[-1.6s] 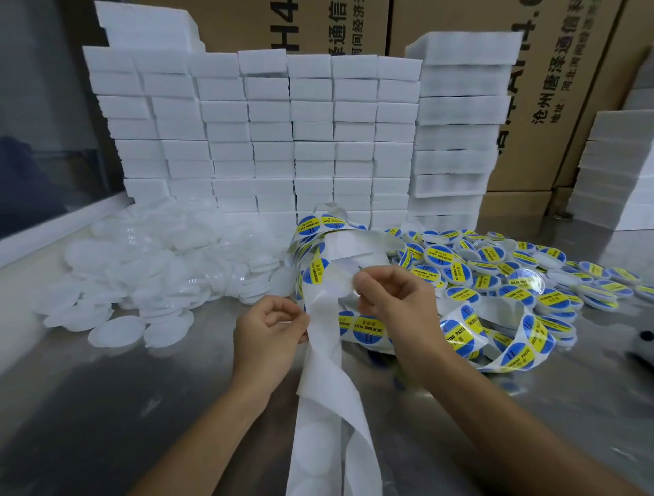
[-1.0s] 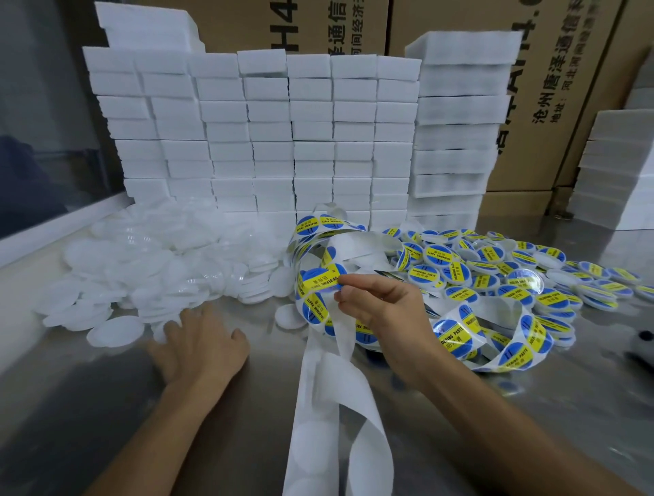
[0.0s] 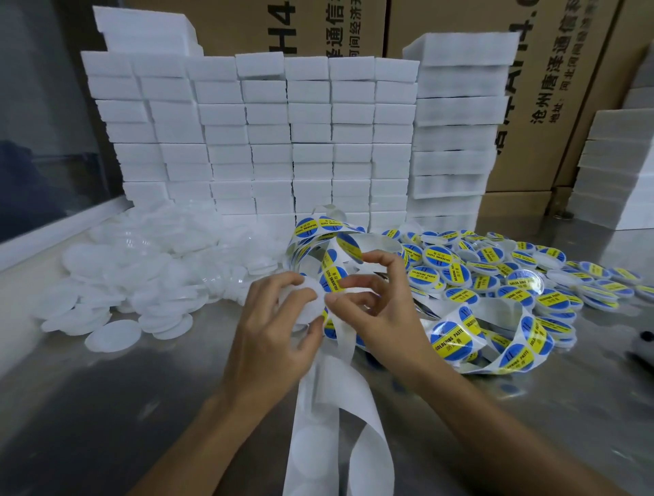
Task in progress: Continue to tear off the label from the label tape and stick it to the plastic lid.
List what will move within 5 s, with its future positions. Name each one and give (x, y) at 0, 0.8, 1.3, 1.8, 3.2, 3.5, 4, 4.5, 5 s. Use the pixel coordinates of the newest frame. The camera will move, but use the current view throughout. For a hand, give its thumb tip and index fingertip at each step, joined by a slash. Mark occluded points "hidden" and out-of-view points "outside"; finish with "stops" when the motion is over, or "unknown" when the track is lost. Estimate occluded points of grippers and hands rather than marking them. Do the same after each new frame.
round blue and yellow label: (349, 248) (349, 265) (323, 291) (323, 293) (342, 305) (346, 311) (316, 310) (315, 302) (337, 312)
round white plastic lid: (305, 301) (307, 289) (318, 291) (320, 294) (341, 306) (346, 311) (318, 309) (317, 302) (338, 313)
left hand: (312, 313)/(308, 295) (295, 299)/(290, 288) (303, 303)/(299, 293) (306, 306)/(301, 293) (330, 316)/(339, 290) (332, 319)/(343, 294) (305, 297)/(316, 289) (311, 312)/(306, 287) (317, 308)/(325, 296)
right hand: (329, 297)/(357, 261) (361, 269)/(360, 268) (340, 290)/(339, 287) (339, 292)/(339, 288) (340, 278)/(355, 301) (329, 294)/(360, 308) (318, 325)/(322, 290) (324, 318)/(330, 287) (325, 305)/(330, 286)

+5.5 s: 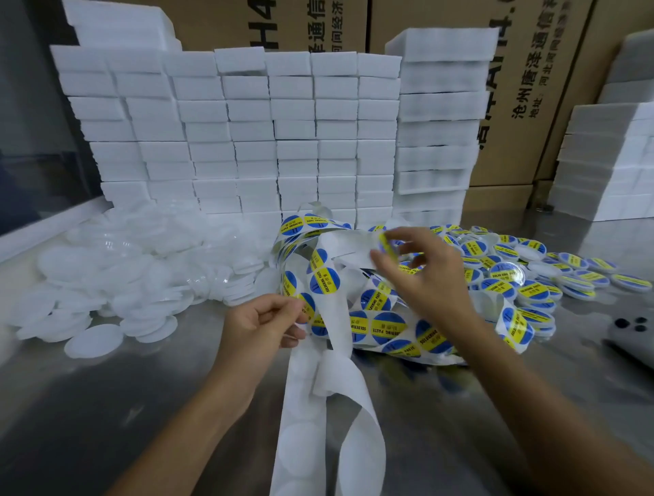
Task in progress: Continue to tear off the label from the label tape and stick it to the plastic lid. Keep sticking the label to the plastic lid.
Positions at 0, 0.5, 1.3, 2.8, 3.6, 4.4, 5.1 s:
label tape with white backing: (335, 317) (338, 323) (322, 325) (357, 342) stops
round blue and yellow label: (325, 280) (325, 280) (310, 282) (352, 271) (349, 261) (341, 269) (345, 259)
round white plastic lid: (94, 341) (94, 341) (94, 341) (94, 341) (135, 333) (255, 316) (261, 308)
left hand: (299, 300)/(306, 308) (334, 333)/(330, 311) (308, 318)/(298, 295) (275, 302)/(259, 314) (218, 326)/(186, 311) (290, 337)/(292, 318) (252, 315)/(258, 319)
right hand: (372, 252)/(384, 238) (415, 254)/(409, 261) (324, 304)/(323, 291) (369, 271)/(366, 269) (366, 272)/(362, 263) (357, 272)/(352, 268) (352, 276)/(351, 272)

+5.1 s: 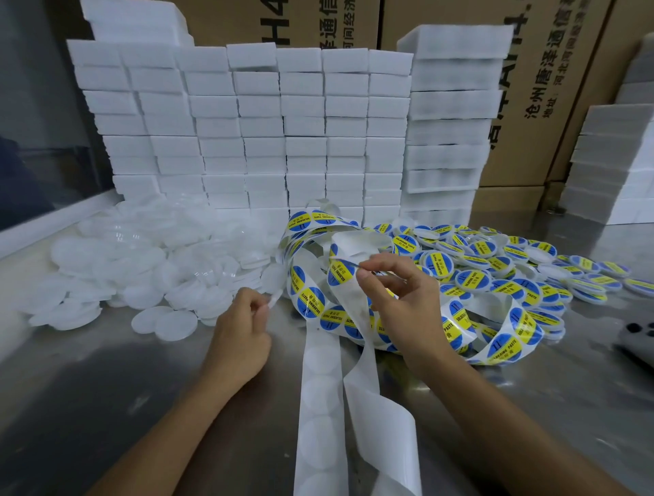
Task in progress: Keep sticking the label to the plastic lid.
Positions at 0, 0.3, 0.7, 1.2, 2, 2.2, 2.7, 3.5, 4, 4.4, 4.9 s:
round blue and yellow label: (353, 256) (349, 243) (346, 247) (328, 280) (321, 290) (322, 290) (327, 287) (335, 298) (338, 304) (316, 297) (320, 303)
round white plastic lid: (268, 302) (306, 290) (319, 290) (317, 291) (318, 291) (319, 291) (324, 287) (331, 297) (335, 304) (315, 296) (318, 303)
left hand: (258, 309)/(264, 313) (275, 283)/(291, 289) (303, 302)/(300, 288) (302, 299)/(295, 286) (306, 299)/(298, 288) (309, 300)/(302, 288) (317, 304)/(310, 286) (319, 300)/(328, 276) (321, 305)/(335, 285) (297, 289)/(307, 290) (305, 296)/(307, 291)
right hand: (359, 273)/(358, 269) (333, 289)/(356, 246) (342, 285)/(354, 258) (346, 280)/(346, 276) (339, 288)/(337, 285) (338, 289)/(338, 284) (341, 283)/(350, 279) (329, 282)/(343, 291) (340, 274)/(358, 304) (314, 316)/(326, 281) (318, 310)/(325, 277)

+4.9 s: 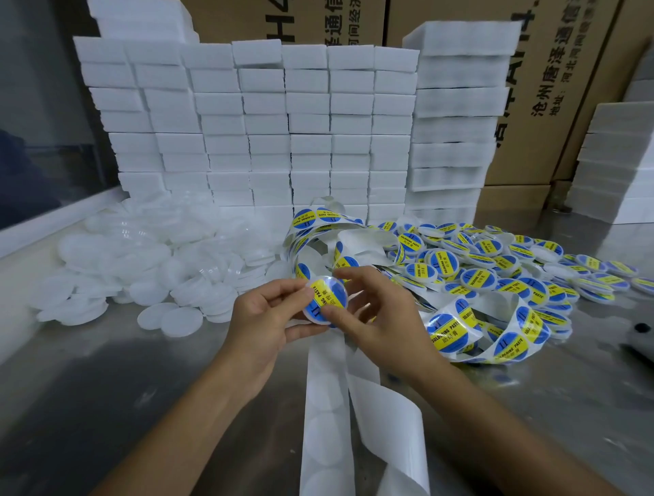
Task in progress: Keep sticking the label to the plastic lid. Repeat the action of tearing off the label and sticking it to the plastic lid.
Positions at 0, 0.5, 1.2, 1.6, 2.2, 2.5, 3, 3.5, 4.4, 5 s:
label tape with white backing: (360, 360) (360, 360) (360, 360) (360, 360) (351, 306) (337, 322) (324, 323) (323, 327) (314, 313) (347, 315)
round blue and yellow label: (346, 264) (346, 264) (346, 264) (346, 264) (342, 270) (323, 277) (315, 272) (317, 278) (354, 263) (347, 244)
left hand: (311, 293)/(313, 288) (318, 299)/(321, 281) (320, 313)/(325, 309) (323, 316)/(328, 311) (332, 305)/(332, 302) (323, 303)/(316, 272) (310, 295)/(312, 287) (315, 297)/(322, 296) (301, 304)/(300, 300) (240, 318)/(232, 311)
right hand: (324, 307)/(331, 274) (319, 320)/(328, 273) (425, 251)/(428, 252) (376, 245)/(379, 245) (349, 282)/(339, 256) (327, 298)/(326, 251) (320, 296)/(319, 281) (326, 293)/(328, 293) (372, 268)/(371, 280) (356, 265)/(356, 258)

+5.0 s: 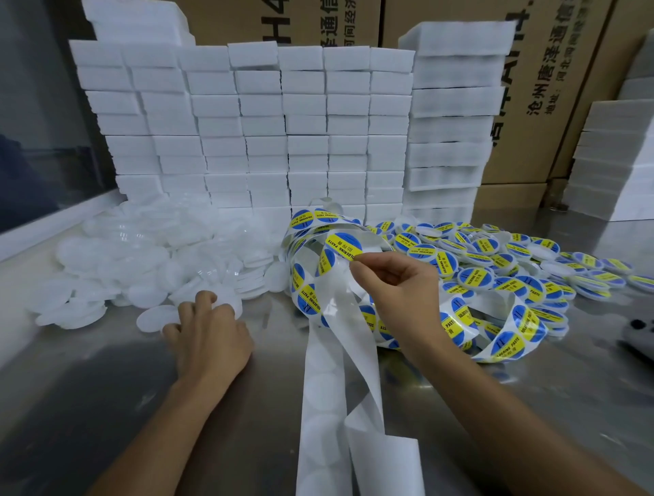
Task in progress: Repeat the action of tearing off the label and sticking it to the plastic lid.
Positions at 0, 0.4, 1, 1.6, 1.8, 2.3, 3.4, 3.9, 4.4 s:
round blue and yellow label: (343, 245) (341, 250) (340, 254) (324, 268) (318, 276) (313, 282) (324, 285) (318, 276) (325, 284)
round white plastic lid: (207, 299) (229, 309) (276, 276) (295, 278) (303, 277) (310, 281) (322, 285) (316, 276) (323, 284)
round white plastic lid: (229, 306) (247, 306) hidden hidden hidden hidden hidden hidden hidden
left hand: (238, 320)/(230, 313) (249, 312)/(250, 317) (252, 277)/(259, 275) (280, 285)/(278, 277) (288, 286)/(286, 277) (296, 289)/(294, 279) (313, 298)/(306, 280) (303, 293)/(298, 286) (323, 302)/(312, 296)
right hand: (353, 265)/(353, 259) (351, 264)/(349, 259) (351, 265)/(356, 251) (341, 270)/(339, 269) (335, 277)/(333, 276) (331, 281)/(329, 282) (332, 281)/(337, 278) (313, 289)/(326, 263) (319, 285)/(333, 281)

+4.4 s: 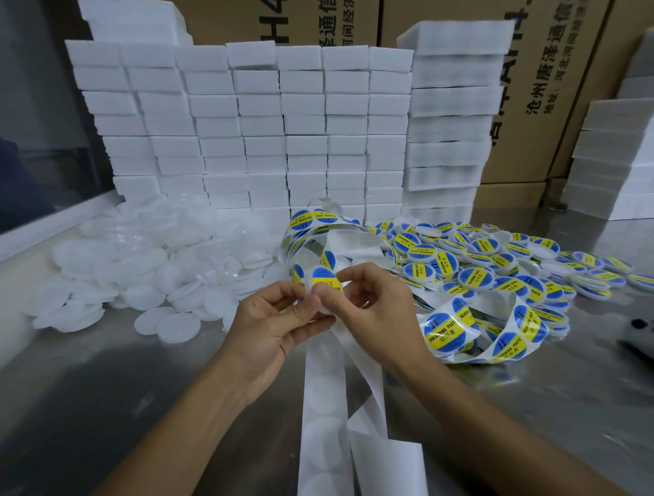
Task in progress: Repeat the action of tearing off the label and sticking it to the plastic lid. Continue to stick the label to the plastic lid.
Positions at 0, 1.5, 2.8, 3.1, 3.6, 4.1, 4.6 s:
label tape with white backing: (352, 343) (352, 343) (347, 313) (353, 320) (354, 312) (353, 329) (331, 331)
round blue and yellow label: (325, 285) (313, 302) (431, 247) hidden hidden hidden hidden
round white plastic lid: (323, 285) (312, 302) (431, 247) hidden hidden hidden hidden
round blue and yellow label: (332, 264) (332, 264) (332, 264) (332, 264) (332, 264) (344, 285) (321, 285)
left hand: (324, 304)/(312, 297) (299, 284)/(305, 282) (341, 319)/(331, 290) (341, 332)/(340, 306) (346, 333)/(347, 308) (336, 313)/(334, 304) (310, 299)/(316, 296)
right hand: (320, 286)/(333, 282) (319, 287)/(317, 287) (413, 246)/(421, 245) (423, 249)/(423, 251) (344, 259)/(351, 244) (339, 302)/(338, 234) (322, 302)/(323, 288)

